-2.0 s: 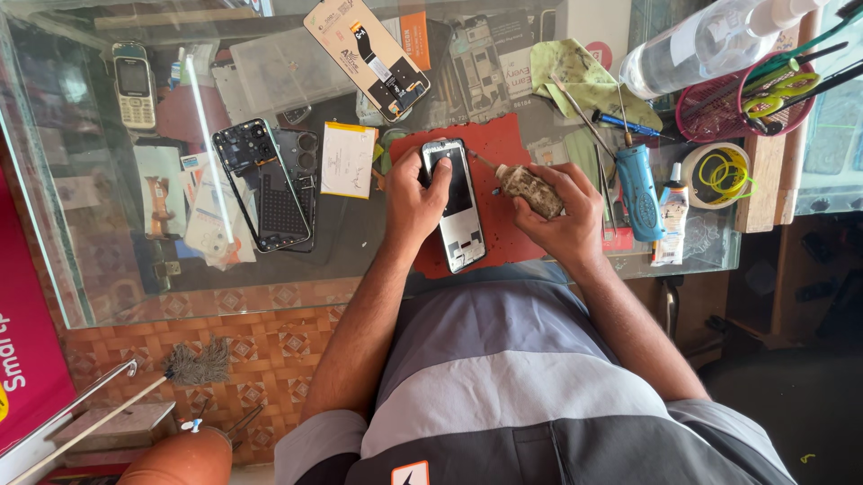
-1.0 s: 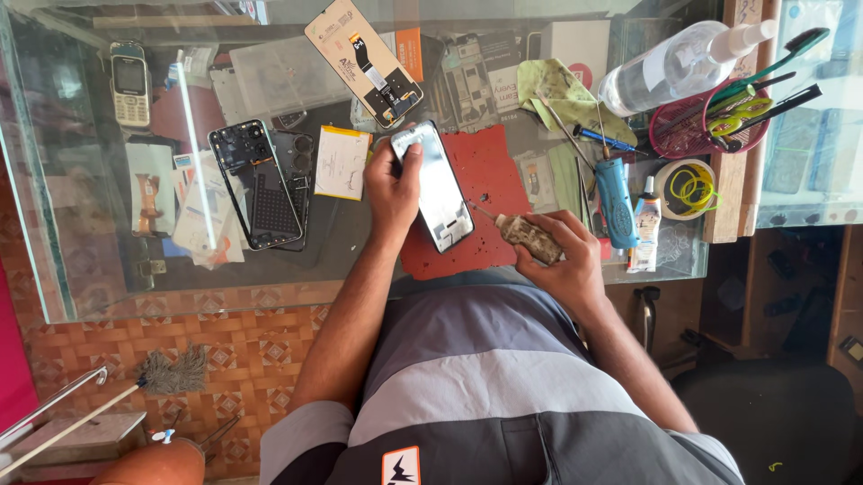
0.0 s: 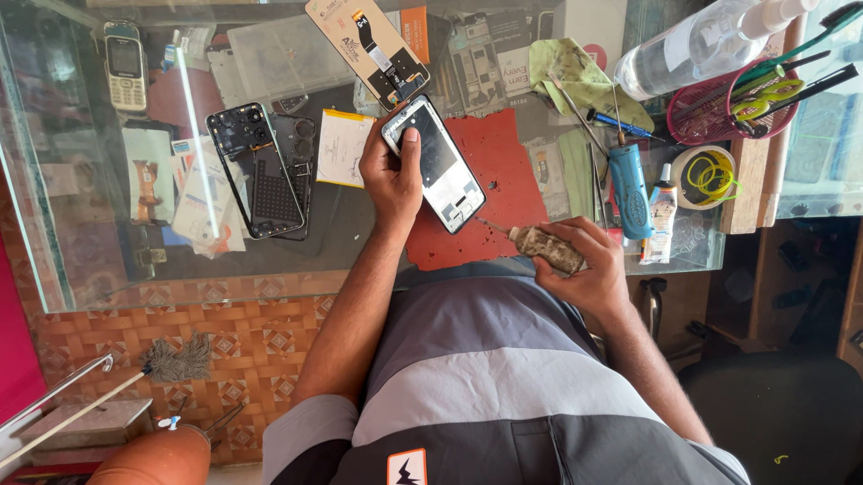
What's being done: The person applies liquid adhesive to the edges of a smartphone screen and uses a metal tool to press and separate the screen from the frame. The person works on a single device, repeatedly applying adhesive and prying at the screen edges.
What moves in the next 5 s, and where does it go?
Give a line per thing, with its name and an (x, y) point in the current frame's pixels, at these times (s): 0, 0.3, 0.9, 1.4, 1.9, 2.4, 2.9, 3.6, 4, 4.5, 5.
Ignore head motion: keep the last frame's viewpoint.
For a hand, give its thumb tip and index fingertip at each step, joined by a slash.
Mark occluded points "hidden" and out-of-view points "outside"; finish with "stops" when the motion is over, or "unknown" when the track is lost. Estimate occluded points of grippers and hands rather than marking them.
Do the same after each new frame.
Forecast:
smartphone frame with black and silver plate: (433, 164) (438, 161) (445, 166) (446, 178) (464, 216) (468, 211) stops
grimy brown needle-tip squeeze bottle: (547, 249) (552, 248) (562, 247) (589, 220) (570, 145) stops
thin metal pry tool: (596, 185) (596, 185) (596, 185) (596, 185) (575, 187) (554, 190) (531, 193) (529, 197) (510, 185) stops
left hand: (413, 131)/(409, 109) (416, 128)/(413, 107) (424, 132)/(420, 110) (429, 141)/(427, 121) (462, 171)/(462, 159) (462, 169)/(459, 153) (457, 167)/(453, 148) stops
right hand: (540, 259)/(546, 224) (542, 260)/(548, 223) (549, 259)/(554, 223) (578, 232)/(589, 198) (550, 163)/(588, 125) (591, 185)/(604, 188) (524, 188)/(541, 186) (506, 180)/(509, 174) (485, 164)/(485, 154) (485, 161)/(488, 158) (487, 169)/(493, 169)

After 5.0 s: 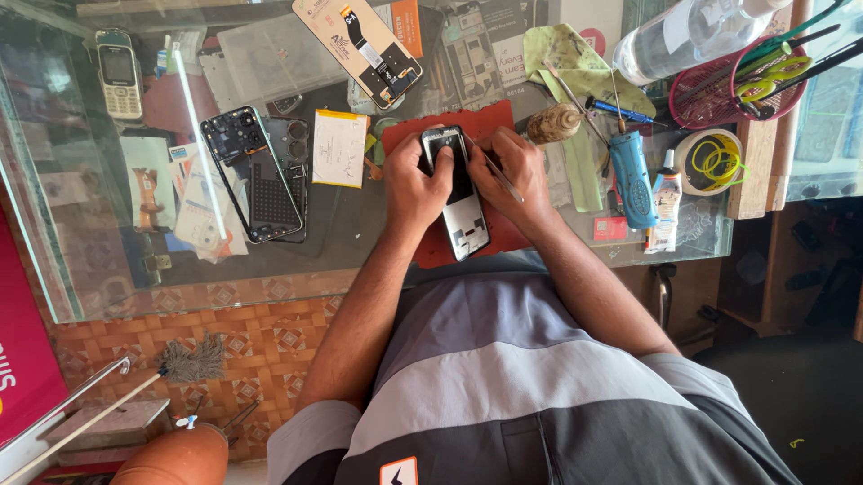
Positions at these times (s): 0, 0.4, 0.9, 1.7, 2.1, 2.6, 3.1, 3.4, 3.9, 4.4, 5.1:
thin metal pry tool: (496, 171) (499, 195) (516, 251) (502, 260) (501, 250) (502, 252) (503, 242) (491, 207) (492, 182) stops
right hand: (475, 153)/(481, 153) (477, 173)/(482, 171) (494, 229)/(500, 231) (484, 238)/(489, 238) (481, 223)/(485, 220) (484, 225)/(488, 224) (481, 210)/(486, 205) (473, 181)/(476, 176) (468, 155)/(474, 151) (470, 155)/(478, 156) (471, 155)/(478, 157)

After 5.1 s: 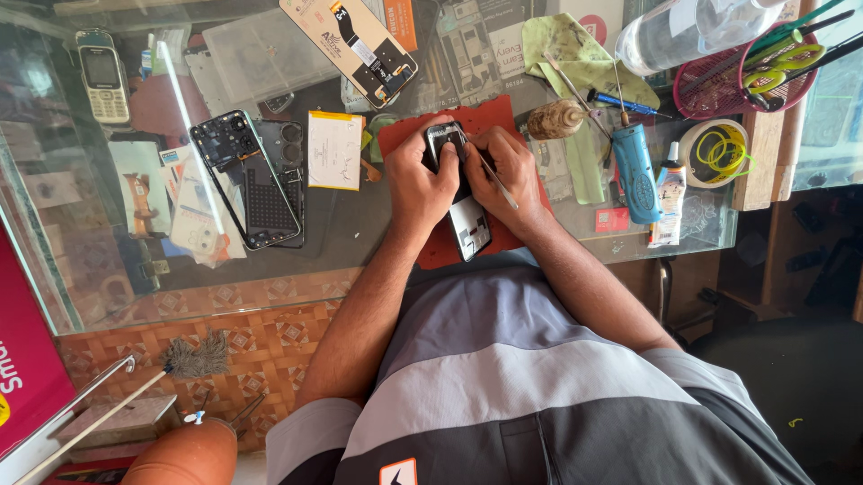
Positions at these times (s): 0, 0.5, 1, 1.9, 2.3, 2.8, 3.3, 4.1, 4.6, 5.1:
smartphone frame with black and silver plate: (458, 191) (458, 192) (456, 192) (455, 187) (455, 187) (456, 186) (458, 185) (455, 185) (458, 184) (445, 178)
thin metal pry tool: (492, 175) (487, 181) (491, 176) (510, 270) (508, 277) (509, 262) (506, 243) (488, 170) (492, 179) (471, 163)
left hand: (449, 145)/(448, 117) (447, 146)/(445, 121) (444, 147)/(445, 119) (444, 140)/(444, 114) (441, 139)/(441, 114) (445, 140)/(445, 113) (447, 138)/(446, 111) (445, 139)/(445, 113) (446, 136)/(440, 104) (427, 153)/(423, 101)
right hand: (468, 146)/(475, 148) (468, 147)/(473, 147) (467, 155)/(471, 149) (493, 245)/(499, 244) (491, 251)/(498, 251) (490, 234)/(498, 233) (485, 215)/(492, 216) (466, 140)/(473, 140) (469, 151)/(476, 151) (451, 137)/(455, 133)

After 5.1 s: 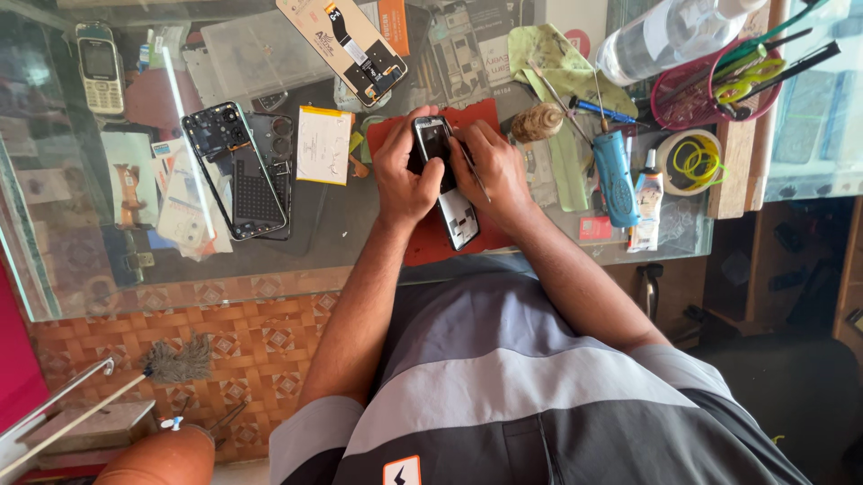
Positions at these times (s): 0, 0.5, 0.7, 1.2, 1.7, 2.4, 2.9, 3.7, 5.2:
smartphone frame with black and silver plate: (446, 183) (433, 182) (440, 192) (464, 199) (469, 199) (467, 194) stops
thin metal pry tool: (472, 170) (462, 161) (473, 176) (499, 181) (519, 236) (507, 217) (496, 179) (508, 173) (528, 286)
left hand: (430, 158)/(427, 108) (415, 156)/(414, 107) (423, 168)/(425, 120) (450, 172)/(455, 124) (456, 172)/(457, 124) (452, 165)/(455, 117) (448, 163)/(452, 113) (453, 162)/(457, 113) (446, 167)/(447, 116)
right hand: (453, 143)/(457, 140) (439, 135)/(445, 132) (447, 150)/(449, 142) (477, 150)/(485, 154) (496, 208)/(505, 210) (487, 189)/(492, 187) (471, 144)/(475, 137) (479, 141)/(483, 137) (504, 263)/(516, 266)

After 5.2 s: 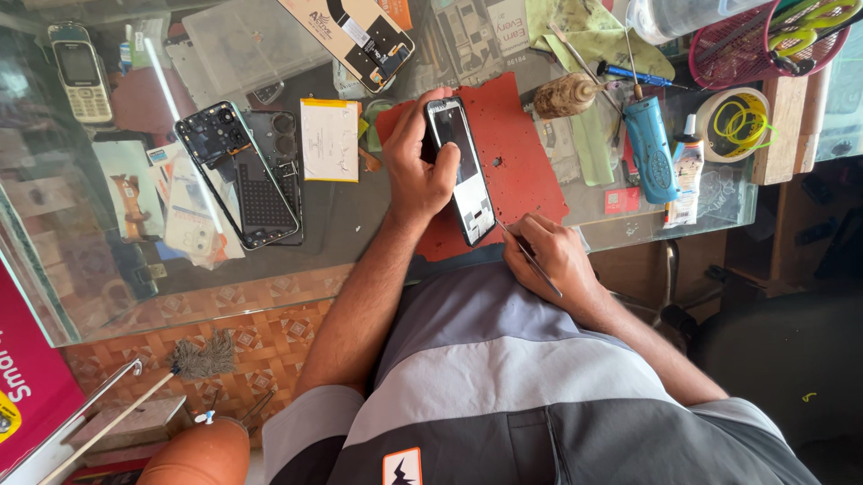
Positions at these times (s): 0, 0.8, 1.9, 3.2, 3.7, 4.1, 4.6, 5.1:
thin metal pry tool: (533, 261) (505, 188) (495, 164) (510, 146) (500, 111) (497, 106) (519, 171) (532, 228)
right hand: (508, 239)/(520, 241) (481, 159)/(488, 161) (474, 134)/(478, 130) (480, 124)/(476, 112) (470, 107)/(469, 96) (471, 104)/(475, 98) (492, 168)/(491, 162) (507, 217)/(505, 214)

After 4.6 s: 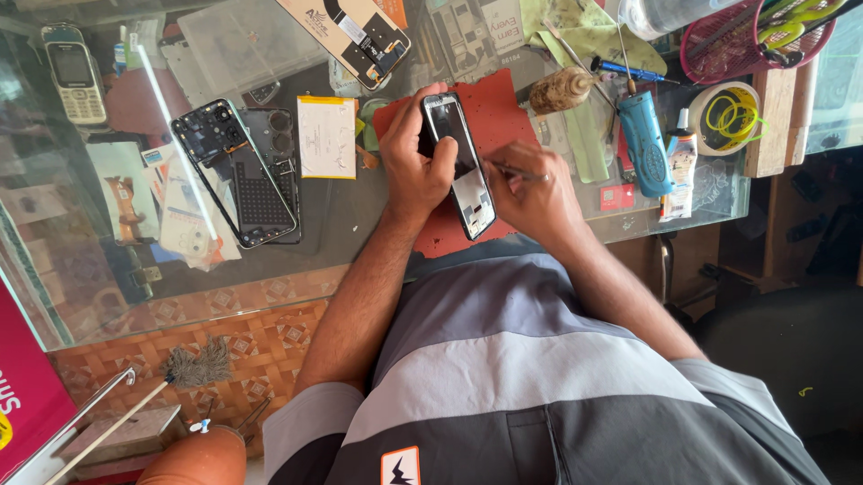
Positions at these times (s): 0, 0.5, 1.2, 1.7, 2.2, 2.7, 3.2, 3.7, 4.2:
smartphone frame with black and silver plate: (458, 164) (454, 161) (458, 166) (459, 169) (459, 170) (460, 171) (457, 170) (451, 164) (434, 138)
thin metal pry tool: (515, 171) (529, 228) (502, 146) (500, 108) (484, 84) (492, 97) (496, 116) (533, 208) (542, 184)
left hand: (438, 139)/(436, 86) (433, 135)/(431, 82) (436, 138)/(434, 86) (438, 141)/(434, 89) (438, 142)/(436, 90) (442, 140)/(437, 90) (437, 141)/(436, 91) (429, 136)/(428, 83) (391, 120)/(352, 88)
right hand: (488, 168)/(487, 163) (504, 218)/(502, 215) (482, 145)/(480, 141) (474, 117)/(474, 113) (462, 93)/(465, 91) (462, 100)/(460, 92) (475, 121)/(476, 118) (502, 214)/(503, 210) (507, 169)/(507, 152)

